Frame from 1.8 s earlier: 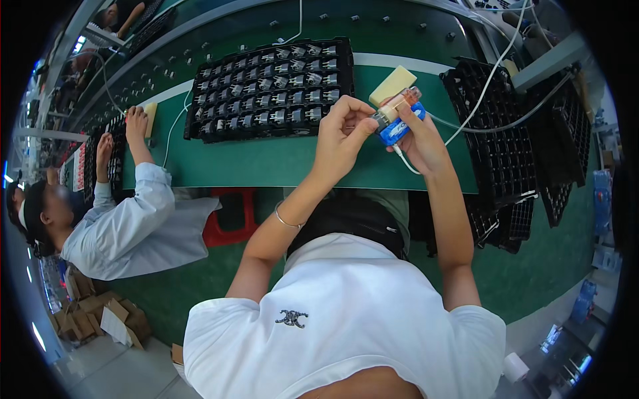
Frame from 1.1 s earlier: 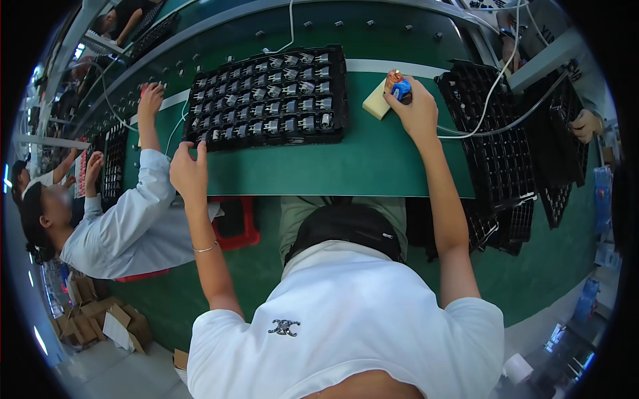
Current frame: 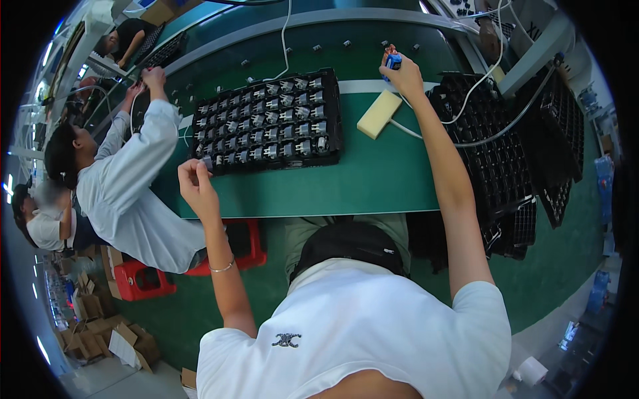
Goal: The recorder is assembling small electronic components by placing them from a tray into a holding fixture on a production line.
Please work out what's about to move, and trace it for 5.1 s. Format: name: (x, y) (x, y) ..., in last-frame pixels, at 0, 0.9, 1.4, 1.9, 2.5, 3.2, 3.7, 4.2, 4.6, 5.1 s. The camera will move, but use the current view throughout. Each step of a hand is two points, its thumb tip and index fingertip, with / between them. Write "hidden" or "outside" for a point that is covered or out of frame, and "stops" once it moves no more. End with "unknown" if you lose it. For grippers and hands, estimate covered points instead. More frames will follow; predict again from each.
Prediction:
blue and clear handheld tester with white cable: (392, 59) (374, 116) (370, 131) (399, 112) (395, 110) (389, 96) (387, 58) (365, 113) (371, 128) (385, 121)
small gray plug adapter: (205, 164) (341, 130) (348, 142) hidden hidden hidden (377, 50) hidden hidden hidden
small gray plug adapter: hidden hidden hidden hidden (209, 141) (279, 173) (300, 182) (336, 130) (344, 138) (364, 130)
left hand: (198, 161)/(199, 163) (343, 136)/(338, 121) (351, 151)/(339, 141) (203, 149)/(195, 154) (208, 139)/(207, 142) (264, 158)/(286, 167) (304, 176)/(306, 171) (336, 133)/(327, 129) (348, 139)/(335, 137) (309, 137)/(299, 125)
right hand: (381, 69)/(390, 61) (364, 113)/(356, 109) (364, 128)/(354, 118) (388, 121)/(398, 105) (384, 116)/(398, 100) (378, 106)/(390, 87) (379, 66)/(389, 62) (357, 101)/(344, 106) (364, 117)/(353, 123) (379, 120)/(373, 117)

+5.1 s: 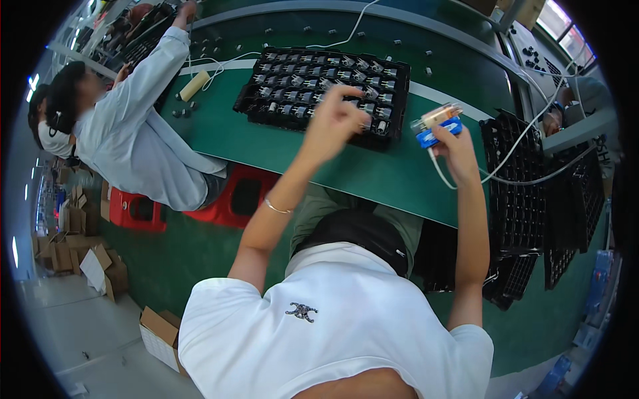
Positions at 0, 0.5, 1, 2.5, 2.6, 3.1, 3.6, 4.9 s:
blue and clear handheld tester with white cable: (439, 126) (447, 119) (449, 116) (475, 77) (472, 79) (439, 100) (437, 124) (467, 113)
small gray plug adapter: hidden hidden (307, 84) (402, 117) (392, 123) (407, 106) (414, 130) hidden
left hand: (367, 113)/(359, 98) (266, 78)/(254, 85) (297, 72)/(298, 78) (398, 117)/(394, 109) (389, 125)/(386, 116) (405, 113)/(398, 104) (410, 134)/(400, 119) (289, 87)/(284, 91)
right hand: (436, 123)/(428, 118) (436, 122)/(449, 116) (440, 120)/(453, 114) (467, 79)/(475, 80) (464, 82)/(472, 82) (431, 100)/(432, 94) (432, 123)/(429, 120) (457, 117)/(473, 114)

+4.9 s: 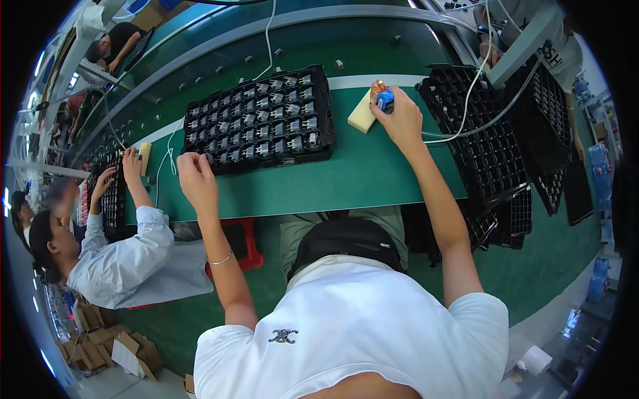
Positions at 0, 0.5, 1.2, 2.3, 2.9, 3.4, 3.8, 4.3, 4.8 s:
blue and clear handheld tester with white cable: (382, 96) (378, 78) (361, 60) (369, 117) (424, 120) (411, 128) (404, 132) (394, 135) (361, 132)
small gray plug adapter: (197, 159) (233, 157) (300, 135) (332, 140) (155, 170) (162, 189) (163, 188) stops
left hand: (202, 153)/(199, 158) (217, 148)/(232, 148) (299, 137)/(295, 128) (339, 153)/(331, 129) (165, 162)/(157, 162) (167, 183)/(156, 182) (164, 143)/(159, 137) (166, 127)/(164, 128) (330, 123)/(332, 121)
right hand: (374, 104)/(389, 94) (369, 85)/(380, 70) (349, 62)/(356, 54) (356, 125)/(353, 109) (416, 113)/(416, 107) (404, 125)/(403, 117) (396, 127)/(395, 119) (385, 130)/(383, 123) (346, 137)/(346, 113)

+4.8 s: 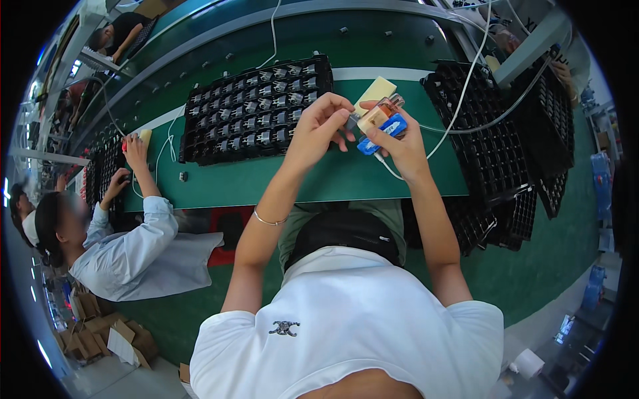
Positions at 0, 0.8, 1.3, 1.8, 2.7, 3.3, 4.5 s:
blue and clear handheld tester with white cable: (381, 126) (397, 121) (392, 126) (383, 123) (391, 88) (388, 87) hidden
small gray plug adapter: (350, 121) (357, 130) (363, 130) (360, 126) hidden hidden hidden
small gray plug adapter: hidden hidden hidden hidden hidden (227, 116) (285, 112)
left hand: (350, 115)/(352, 113) (362, 134)/(358, 94) (369, 135)/(353, 91) (365, 129)/(355, 91) (218, 123)/(204, 137) (230, 116)/(222, 118) (292, 112)/(286, 107)
right hand: (366, 130)/(367, 106) (400, 118)/(390, 106) (394, 121)/(385, 113) (390, 116)/(374, 114) (381, 94)/(394, 83) (380, 96)/(391, 81) unknown

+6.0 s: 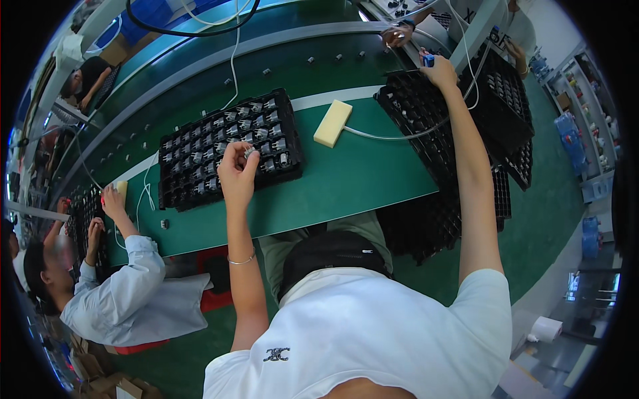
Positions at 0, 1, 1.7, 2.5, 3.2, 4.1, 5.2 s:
blue and clear handheld tester with white cable: (426, 59) (335, 137) (361, 111) (345, 110) (340, 98) (315, 116) (346, 113)
small gray plug adapter: (250, 153) (312, 155) hidden hidden hidden hidden hidden
small gray plug adapter: hidden hidden hidden (208, 150) (248, 147) (289, 133) hidden
left hand: (255, 152)/(250, 149) (318, 163)/(304, 157) (180, 159)/(169, 175) (212, 151)/(205, 145) (247, 149)/(247, 141) (292, 139)/(282, 135) (167, 152)/(165, 152)
right hand: (420, 68)/(431, 61) (327, 143)/(321, 132) (351, 119)/(358, 106) (338, 121)/(347, 107) (331, 106)/(342, 90) (304, 120)/(301, 108) (335, 121)/(345, 107)

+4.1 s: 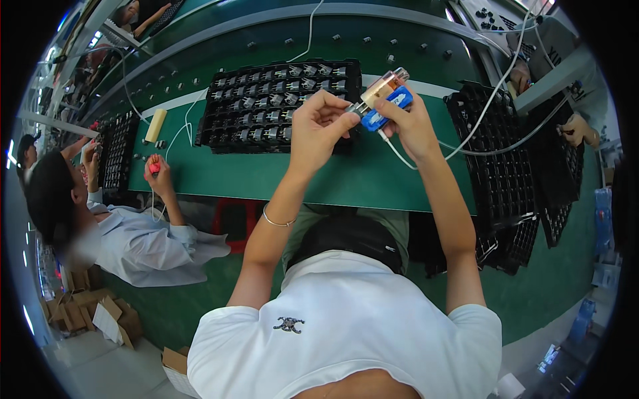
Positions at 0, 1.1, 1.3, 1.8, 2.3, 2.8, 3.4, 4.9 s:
blue and clear handheld tester with white cable: (386, 101) (414, 106) (407, 100) (420, 98) (408, 100) (406, 92) (411, 101) (423, 73)
small gray plug adapter: hidden hidden (211, 95) (237, 84) (300, 101) (329, 107) (333, 104) hidden
left hand: (357, 117)/(347, 109) (218, 91)/(216, 91) (211, 95)/(207, 94) (230, 85)/(233, 84) (284, 90)/(309, 89) (319, 100)/(334, 87) (328, 101)/(338, 96) (339, 112)/(347, 107)
right hand: (374, 101)/(374, 87) (401, 110)/(415, 99) (397, 107)/(411, 96) (407, 104)/(422, 96) (398, 108)/(412, 94) (397, 101)/(408, 93) (398, 108)/(414, 106) (406, 77)/(417, 78)

